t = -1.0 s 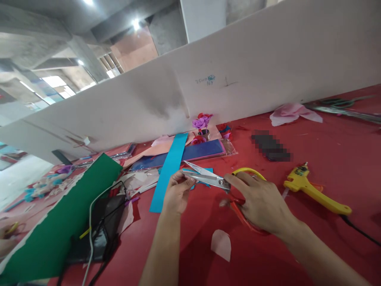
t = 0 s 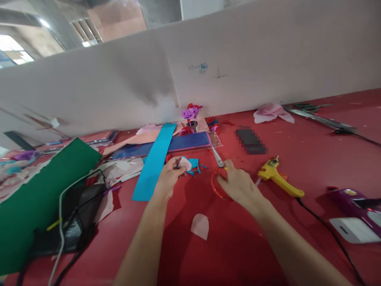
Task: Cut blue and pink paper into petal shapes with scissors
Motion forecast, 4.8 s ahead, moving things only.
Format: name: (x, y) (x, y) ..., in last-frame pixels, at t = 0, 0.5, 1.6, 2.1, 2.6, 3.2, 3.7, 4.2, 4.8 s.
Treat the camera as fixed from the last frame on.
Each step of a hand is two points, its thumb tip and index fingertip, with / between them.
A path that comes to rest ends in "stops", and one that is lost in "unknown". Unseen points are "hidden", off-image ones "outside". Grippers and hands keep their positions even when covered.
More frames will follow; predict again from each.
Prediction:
scissors with red and yellow handles: (221, 165) (223, 180) stops
long blue paper strip: (155, 159) (155, 159) (155, 159) (155, 159) (155, 159) (148, 156) (141, 162) stops
small pink petal template: (185, 164) (203, 171) (196, 188) stops
small blue paper petals: (189, 165) (207, 173) (222, 154) (223, 155) (211, 163) (211, 163) (211, 164) (199, 170) (198, 175)
left hand: (187, 168)/(186, 161) (203, 172)/(204, 164) (193, 174)/(197, 167) (190, 180)/(197, 177) (128, 237)/(134, 228) (119, 194)/(127, 184) (165, 177)/(163, 168) (199, 175)/(200, 173) (197, 176)/(197, 171)
right hand: (221, 175)/(224, 168) (208, 172)/(205, 174) (227, 157)/(227, 159) (228, 157)/(227, 159) (216, 164)/(217, 165) (216, 164)/(216, 165) (214, 164)/(215, 165) (204, 174)/(204, 173) (203, 176)/(202, 177)

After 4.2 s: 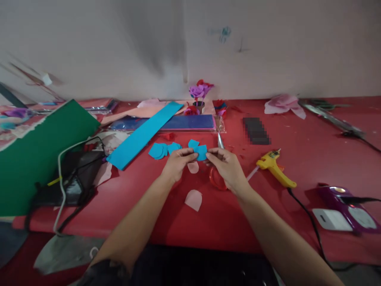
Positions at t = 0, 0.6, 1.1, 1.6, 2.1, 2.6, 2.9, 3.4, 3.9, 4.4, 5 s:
small blue paper petals: (201, 153) (199, 158) (200, 158) (214, 154) (206, 155) (203, 156) (204, 156) (205, 158) (206, 157) (201, 147) (200, 149)
medium blue paper petals: (174, 148) (174, 148) (174, 148) (174, 148) (174, 148) (174, 148) (174, 148) (174, 148) (174, 148) (179, 151) (185, 149)
small blue paper petal: (193, 144) (193, 144) (193, 144) (196, 145) (201, 153) hidden hidden hidden hidden hidden hidden
left hand: (200, 158)/(201, 157) (198, 159)/(198, 154) (198, 159)/(195, 155) (194, 147)/(195, 145) (207, 156)/(205, 152) (208, 156)/(203, 156) (206, 156)/(203, 157) (203, 154)/(202, 157) (170, 154)/(169, 151) (181, 152)/(181, 152) (191, 152)/(191, 148)
right hand: (206, 157)/(205, 156) (205, 159)/(203, 160) (207, 156)/(206, 158) (217, 149)/(217, 150) (212, 153)/(211, 151) (209, 156)/(204, 153) (208, 155)/(205, 153) (209, 154)/(207, 155) (210, 154)/(208, 153) (205, 145)/(202, 140) (202, 147)/(201, 150)

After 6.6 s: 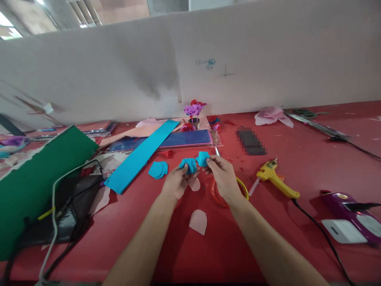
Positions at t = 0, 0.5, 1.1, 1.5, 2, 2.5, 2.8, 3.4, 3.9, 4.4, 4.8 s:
small blue paper petals: (203, 159) (201, 159) (201, 159) (201, 159) (201, 159) (201, 159) (201, 159) (201, 159) (201, 160) (197, 161) (190, 159)
left hand: (190, 163)/(190, 165) (196, 164)/(198, 162) (196, 164)/(196, 161) (191, 168)/(192, 162) (189, 169)/(188, 163) (189, 167)/(188, 164) (188, 169)/(188, 165) (193, 165)/(190, 167) (190, 160)/(193, 159) (194, 167)/(191, 158) (188, 165)/(189, 161)
right hand: (205, 160)/(202, 162) (198, 167)/(198, 163) (200, 165)/(202, 161) (195, 167)/(191, 162) (192, 174)/(190, 155) (198, 171)/(194, 159) (195, 169)/(187, 161) (194, 167)/(193, 163) (205, 162)/(202, 158) (199, 162)/(201, 160) (194, 164)/(190, 155)

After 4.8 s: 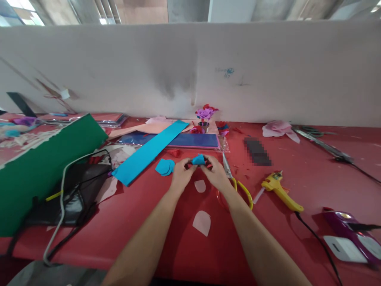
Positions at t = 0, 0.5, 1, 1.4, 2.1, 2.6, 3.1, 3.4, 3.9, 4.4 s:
small blue paper petals: (199, 160) (200, 166) (196, 164) (189, 167) (197, 166) (202, 163) stops
large blue paper petals: (165, 167) (165, 167) (165, 167) (172, 166) (182, 169) (167, 166) (167, 166) (167, 166) (167, 163) (167, 161)
left hand: (197, 165)/(198, 162) (188, 164)/(187, 160) (159, 164)/(157, 162) (171, 163)/(172, 163) (179, 166)/(181, 158) (152, 153)/(154, 148) (145, 153)/(144, 152) (148, 155)/(146, 154) (156, 155)/(154, 153) (157, 154)/(154, 159)
right hand: (203, 165)/(199, 156) (202, 168)/(200, 165) (197, 166)/(196, 161) (191, 167)/(193, 161) (199, 167)/(198, 159) (204, 162)/(202, 153) (167, 155)/(167, 157) (167, 163)/(170, 159) (167, 156)/(167, 155) (172, 158)/(170, 157)

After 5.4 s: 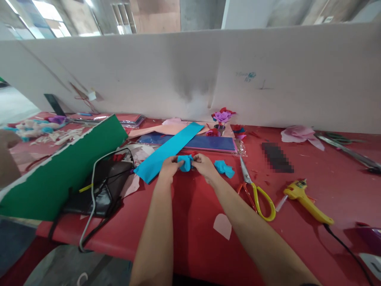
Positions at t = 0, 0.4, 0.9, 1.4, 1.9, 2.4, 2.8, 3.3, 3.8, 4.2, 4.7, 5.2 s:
small blue paper petals: (221, 167) (221, 167) (221, 167) (221, 167) (221, 167) (221, 167) (220, 167) (216, 164) (213, 169) (217, 166) stops
large blue paper petals: (185, 163) (189, 162) (197, 166) (199, 164) (203, 167) (194, 166) (191, 166) (187, 165) stops
left hand: (187, 161)/(184, 159) (192, 161)/(190, 160) (199, 163)/(196, 163) (203, 166)/(199, 160) (209, 167)/(205, 164) (195, 166)/(194, 155) (197, 161)/(200, 153) (218, 168)/(218, 166) (213, 170)/(213, 158) (214, 166)/(216, 161) (219, 165)/(216, 167) (217, 167)/(218, 165)
right hand: (192, 163)/(193, 161) (195, 158)/(194, 157) (208, 164)/(204, 161) (211, 168)/(204, 160) (211, 163)/(209, 164) (233, 164)/(231, 162) (223, 169)/(223, 166) (220, 168)/(220, 161) (231, 179)/(232, 176) (226, 165)/(226, 162) (220, 167)/(220, 163) (224, 167)/(218, 156)

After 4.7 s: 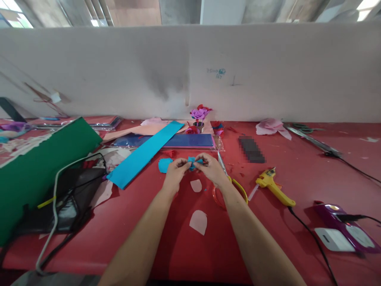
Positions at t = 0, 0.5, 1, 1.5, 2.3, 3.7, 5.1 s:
left hand: (193, 162)/(190, 165) (191, 165)/(194, 163) (195, 167)/(197, 164) (199, 169)/(201, 164) (189, 170)/(194, 166) unknown
right hand: (194, 164)/(195, 160) (199, 164)/(193, 154) (202, 164)/(194, 150) (199, 164)/(196, 151) (195, 162)/(196, 158) (218, 166)/(212, 162) (191, 176)/(186, 173)

